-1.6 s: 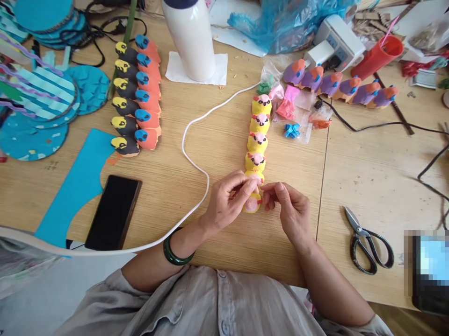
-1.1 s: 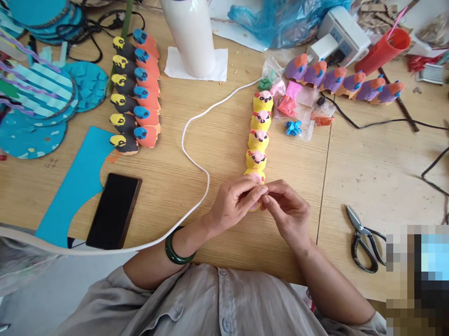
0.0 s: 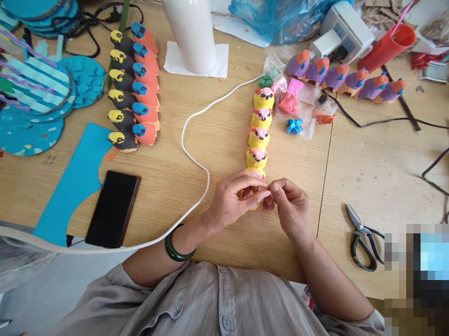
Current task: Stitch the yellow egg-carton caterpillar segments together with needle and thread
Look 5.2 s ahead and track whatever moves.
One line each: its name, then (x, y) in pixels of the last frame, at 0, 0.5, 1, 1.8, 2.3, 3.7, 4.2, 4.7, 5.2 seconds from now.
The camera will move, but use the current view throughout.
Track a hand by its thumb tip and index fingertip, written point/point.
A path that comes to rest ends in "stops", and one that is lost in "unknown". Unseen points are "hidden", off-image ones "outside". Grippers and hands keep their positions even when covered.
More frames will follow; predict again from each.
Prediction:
left hand: (271, 193)/(269, 189) (263, 183)/(268, 183) (258, 175)/(262, 180) (265, 187)/(268, 186) (258, 177)/(264, 179) (264, 184)/(267, 183) (259, 176)/(264, 178) (264, 183)/(267, 180) (263, 184)/(266, 185)

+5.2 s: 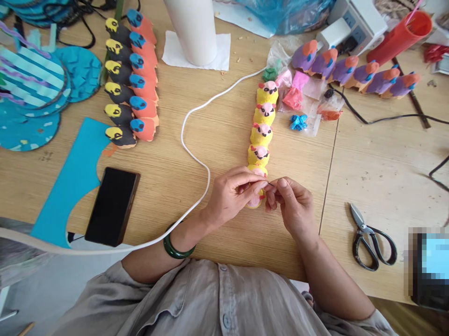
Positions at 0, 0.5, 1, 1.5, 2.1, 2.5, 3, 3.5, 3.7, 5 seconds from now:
right hand: (277, 178)/(266, 191) (274, 179)/(265, 191) (273, 180)/(273, 185) (268, 181)/(269, 185) (268, 183)/(267, 186) (271, 181)/(272, 189) (271, 181)/(271, 188) (272, 180)/(271, 190) (276, 177)/(272, 189) (271, 180)/(270, 183)

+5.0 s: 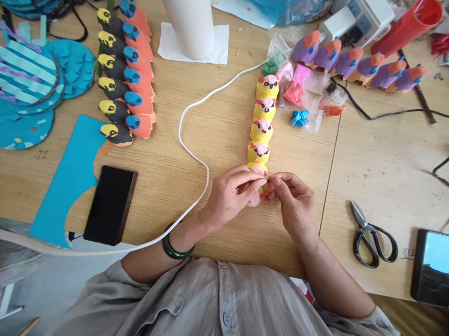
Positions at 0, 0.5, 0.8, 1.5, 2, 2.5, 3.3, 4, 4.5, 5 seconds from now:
thin black thread-like strand: (268, 178) (268, 177) (264, 177) (263, 176) (264, 175) (265, 175) (259, 175) (268, 184) (269, 184) (271, 185)
left hand: (264, 181)/(267, 181) (256, 168)/(259, 174) (253, 165)/(259, 165) (253, 167)/(259, 165) (255, 167)/(261, 166) (254, 167)/(259, 165) (261, 179)/(277, 160) (265, 184)/(274, 171) (273, 183)/(267, 192) (275, 186)/(266, 192)
right hand: (272, 178)/(270, 181) (268, 177)/(269, 181) (264, 179)/(265, 181) (265, 178)/(264, 179) (263, 176)/(265, 177) (282, 180)/(266, 179) (274, 187)/(271, 174) (272, 185)/(269, 182) stops

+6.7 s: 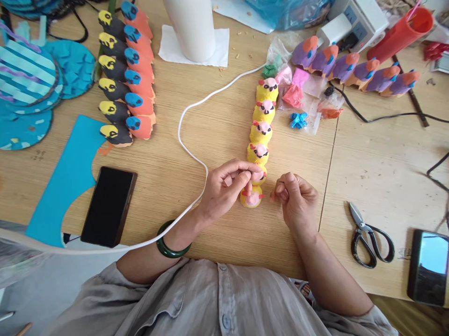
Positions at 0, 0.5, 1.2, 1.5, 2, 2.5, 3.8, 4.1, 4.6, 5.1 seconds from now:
left hand: (256, 170)/(262, 174) (262, 179)/(266, 183) (265, 183)/(271, 181) (264, 182)/(270, 180) (264, 184)/(273, 182) (262, 179)/(270, 176) (263, 177)/(269, 181) (264, 184)/(277, 179) (268, 182)/(270, 183) (267, 182)/(267, 183)
right hand: (283, 174)/(278, 188) (276, 179)/(270, 187) (269, 182)/(262, 185) (267, 184)/(262, 181) (269, 182)/(265, 185) (271, 180)/(263, 188) (272, 181)/(263, 183) (271, 181)/(266, 186) (267, 183)/(265, 195) (274, 179)/(263, 185)

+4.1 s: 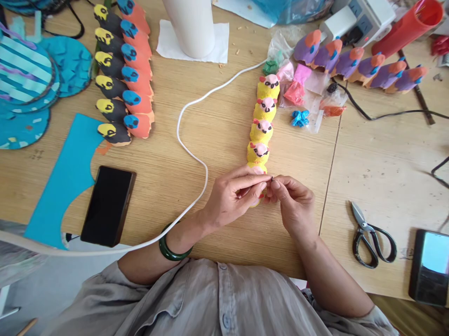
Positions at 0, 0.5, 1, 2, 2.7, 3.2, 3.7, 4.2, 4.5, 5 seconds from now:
thin black thread-like strand: (271, 178) (269, 181) (269, 182) (262, 178) (268, 180) stops
left hand: (265, 184)/(278, 179) (268, 182)/(271, 182) (268, 182)/(268, 183) (262, 177)/(269, 176) (265, 182)/(269, 183) (266, 180)/(272, 177) (266, 182)/(268, 183) (266, 182)/(268, 182) (266, 180)/(271, 178) (266, 180)/(270, 177)

